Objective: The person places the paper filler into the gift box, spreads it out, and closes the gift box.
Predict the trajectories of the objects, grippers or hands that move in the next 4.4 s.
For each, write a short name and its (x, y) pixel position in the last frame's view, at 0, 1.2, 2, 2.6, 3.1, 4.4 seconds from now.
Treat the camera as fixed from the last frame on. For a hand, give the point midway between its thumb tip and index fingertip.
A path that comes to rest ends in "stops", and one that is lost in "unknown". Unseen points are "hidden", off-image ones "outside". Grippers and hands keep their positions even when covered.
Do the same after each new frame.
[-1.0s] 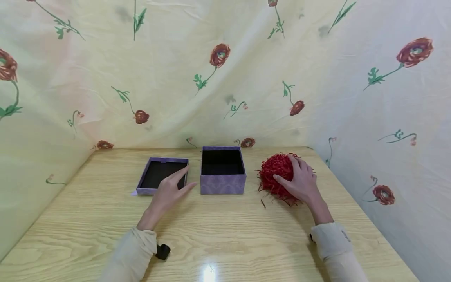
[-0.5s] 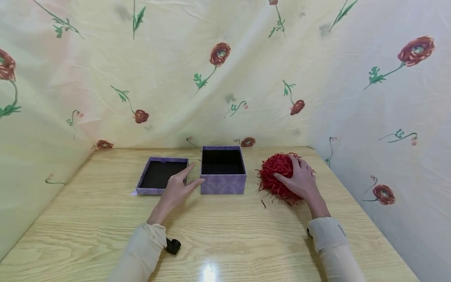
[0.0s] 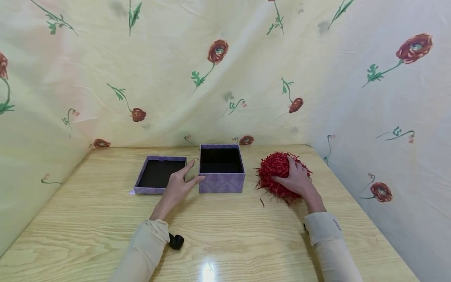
red shredded paper filler: (276, 174) (275, 175) (274, 174) (277, 171) (278, 166) (249, 145)
right hand: (288, 166) (290, 171) (290, 171) (294, 169) (295, 163) (264, 143)

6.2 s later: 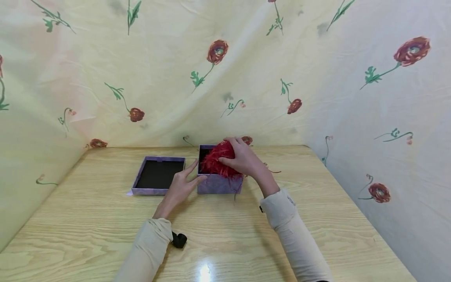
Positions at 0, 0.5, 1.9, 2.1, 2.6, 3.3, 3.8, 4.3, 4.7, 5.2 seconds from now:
right hand: (229, 149) (232, 154) (220, 160) (220, 160) (220, 161) (224, 151) (222, 157) (222, 162) (222, 157) (215, 158)

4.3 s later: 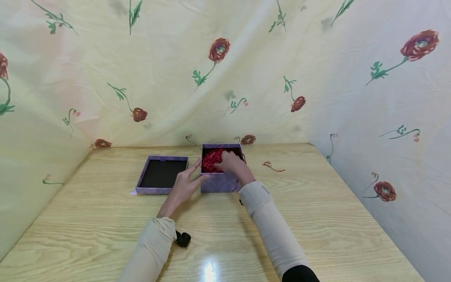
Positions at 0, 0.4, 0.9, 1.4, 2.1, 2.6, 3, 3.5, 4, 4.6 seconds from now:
right hand: (225, 161) (225, 156) (218, 157) (218, 161) (220, 159) (229, 153) (228, 164) (220, 163) (217, 163) (230, 156)

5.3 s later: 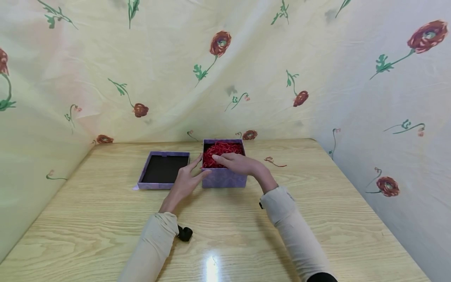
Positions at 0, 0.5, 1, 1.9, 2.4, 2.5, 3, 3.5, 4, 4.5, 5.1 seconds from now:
right hand: (223, 157) (218, 157) (223, 155) (215, 162) (216, 160) (216, 159) (224, 152) stops

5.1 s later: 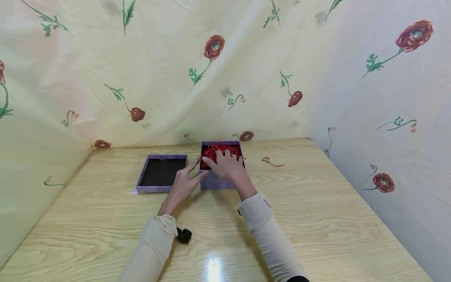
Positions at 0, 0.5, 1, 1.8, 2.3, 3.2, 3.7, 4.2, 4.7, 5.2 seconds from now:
red shredded paper filler: (221, 152) (228, 152) (226, 152) (213, 154) (213, 156) (214, 157) (221, 157) stops
right hand: (218, 154) (211, 152) (207, 155) (217, 151) (215, 158) (218, 153) (256, 146) (280, 156) stops

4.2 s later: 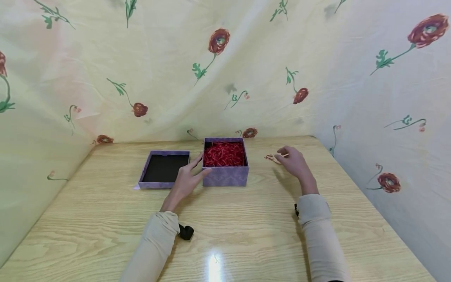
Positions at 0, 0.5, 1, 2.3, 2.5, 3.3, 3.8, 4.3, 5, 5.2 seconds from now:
loose red paper strands: (273, 159) (273, 159) (272, 158) (269, 157) (264, 154) (239, 134) (230, 145) hidden hidden hidden
right hand: (284, 154) (285, 157) (282, 155) (276, 159) (273, 154) (249, 137) (237, 147) (240, 145) (215, 155) (204, 161)

